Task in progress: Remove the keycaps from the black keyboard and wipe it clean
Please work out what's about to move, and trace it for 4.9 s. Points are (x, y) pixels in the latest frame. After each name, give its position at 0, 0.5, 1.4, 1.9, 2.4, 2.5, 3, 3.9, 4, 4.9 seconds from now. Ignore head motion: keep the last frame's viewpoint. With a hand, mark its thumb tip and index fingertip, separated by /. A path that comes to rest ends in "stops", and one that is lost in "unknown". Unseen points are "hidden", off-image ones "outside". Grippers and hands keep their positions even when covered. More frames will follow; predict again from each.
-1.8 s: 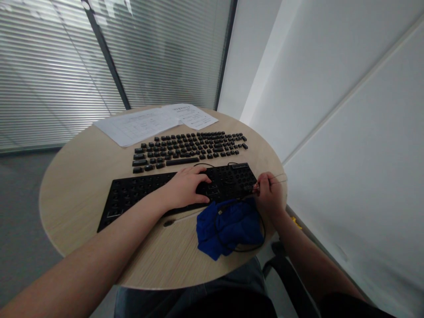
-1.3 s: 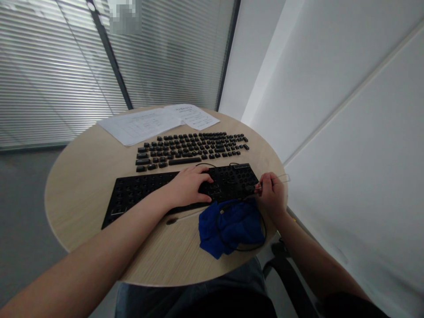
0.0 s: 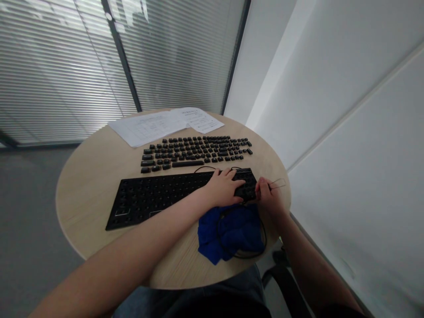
black-handled wire keycap puller: (268, 187) (269, 186) (274, 184) (276, 191) (260, 190) (259, 192) (257, 191) (272, 183) (274, 185) (269, 182)
wide black keycap: hidden hidden (250, 192) (252, 184) (245, 178) (243, 178) (248, 179) (258, 181) (262, 182) (251, 174)
left hand: (243, 201)/(245, 181) (244, 202)/(245, 184) (244, 202)/(246, 184) (247, 186)/(246, 184) (243, 181)/(242, 182) (240, 180)/(239, 182) (244, 181)/(238, 184) (254, 189)/(257, 183) (257, 188)/(258, 184) (246, 180)/(250, 178)
right hand: (260, 177)/(256, 193) (261, 176)/(258, 192) (270, 172)/(262, 188) (269, 177)/(261, 191) (254, 188)/(250, 192) (250, 190)/(248, 194) (252, 191)/(247, 196) (277, 173)/(276, 186) (277, 173)/(276, 186) (257, 180)/(254, 170)

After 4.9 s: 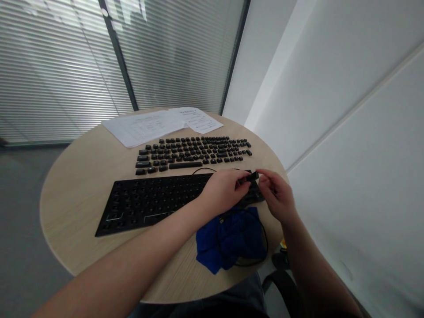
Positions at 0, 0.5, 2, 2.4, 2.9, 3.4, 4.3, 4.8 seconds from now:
black-handled wire keycap puller: (271, 185) (273, 158) hidden (271, 161) (270, 186) (263, 184) (261, 188) (271, 188)
wide black keycap: (252, 177) (264, 151) (246, 157) stops
left hand: (247, 183)/(251, 181) (225, 196)/(217, 194) unknown
right hand: (258, 183)/(255, 173) (258, 156)/(258, 153) (254, 149)/(251, 149) (278, 144)/(264, 160) (270, 169)/(266, 187) (260, 166)/(262, 183) (255, 169)/(260, 184) (262, 180)/(261, 189)

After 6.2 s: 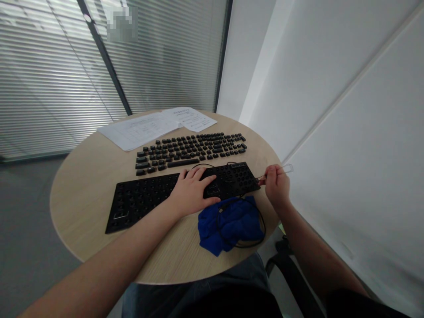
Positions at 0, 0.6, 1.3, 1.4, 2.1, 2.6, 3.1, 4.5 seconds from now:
black-handled wire keycap puller: (274, 174) (247, 159) (226, 169) (226, 171) (241, 169) hidden hidden hidden
small black keycap: (254, 182) (231, 164) (210, 171) (210, 173) (209, 174) (217, 179) (257, 142) (243, 144)
left hand: (218, 198)/(215, 176) (210, 173)/(211, 162) (215, 176)/(214, 180) (214, 177)/(213, 180) (211, 177)/(206, 178) (216, 182)/(212, 185) (209, 188)/(213, 185) (212, 199)/(222, 194)
right hand: (268, 164)/(263, 175) (248, 146)/(244, 157) (225, 159)/(223, 167) (225, 159)/(223, 167) (238, 161)/(227, 166) (213, 182)/(208, 178) (254, 147)/(252, 145) (247, 153)/(246, 150)

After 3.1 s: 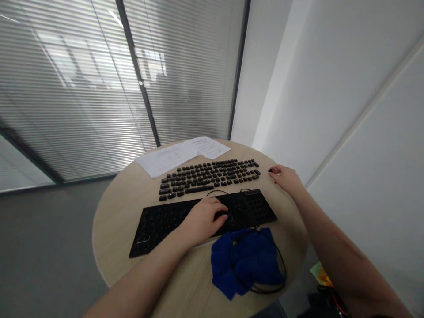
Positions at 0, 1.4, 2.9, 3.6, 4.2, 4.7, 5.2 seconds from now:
black-handled wire keycap puller: hidden hidden (273, 175) (280, 183) stops
small black keycap: (271, 170) (263, 175) (264, 179) stops
blue cleaning cloth: (244, 260) (244, 260) (244, 260) (244, 260) (246, 257) (255, 293) hidden
black USB keyboard cable: (266, 292) (266, 292) (266, 292) (266, 292) (288, 246) (274, 231) (259, 239)
left hand: (225, 216)/(228, 212) (228, 228)/(238, 223) (223, 213)/(225, 218) (210, 252)/(216, 248) (226, 280)/(233, 259) outside unknown
right hand: (270, 173)/(268, 171) (264, 179)/(263, 175) (274, 177)/(270, 172) (258, 253)/(247, 249) (270, 269)/(250, 257) (287, 236)/(273, 225) (281, 305)/(266, 250)

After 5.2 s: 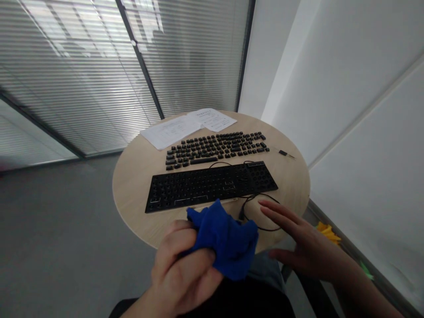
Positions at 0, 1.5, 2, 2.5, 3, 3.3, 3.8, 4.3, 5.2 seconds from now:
blue cleaning cloth: hidden (208, 185) (171, 185) (167, 188) (200, 181) (190, 178) (167, 186) (221, 175) (241, 165)
right hand: (267, 250)/(258, 211) (209, 188)/(199, 187) (158, 185)/(154, 187) (169, 188)/(170, 192) (203, 183)/(203, 187) (188, 178)/(177, 178) (172, 189)/(163, 190) (229, 176)/(216, 177) (251, 166)/(238, 162)

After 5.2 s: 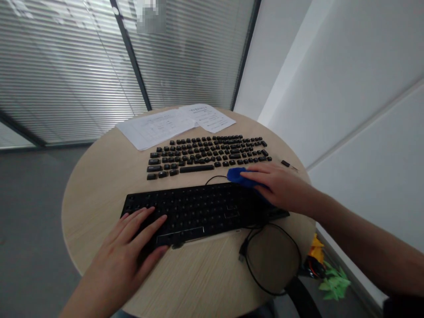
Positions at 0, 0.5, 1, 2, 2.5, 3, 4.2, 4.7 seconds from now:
blue cleaning cloth: (244, 178) (293, 192) (258, 183) (260, 187) (209, 213) (266, 205) (254, 208) (218, 226)
right hand: (258, 183)/(241, 176) (297, 189)/(282, 182) (267, 188)/(252, 179) (271, 198)/(256, 190) (229, 226)/(213, 221) (286, 211)/(268, 217) (271, 211)/(254, 221) (229, 234)/(214, 232)

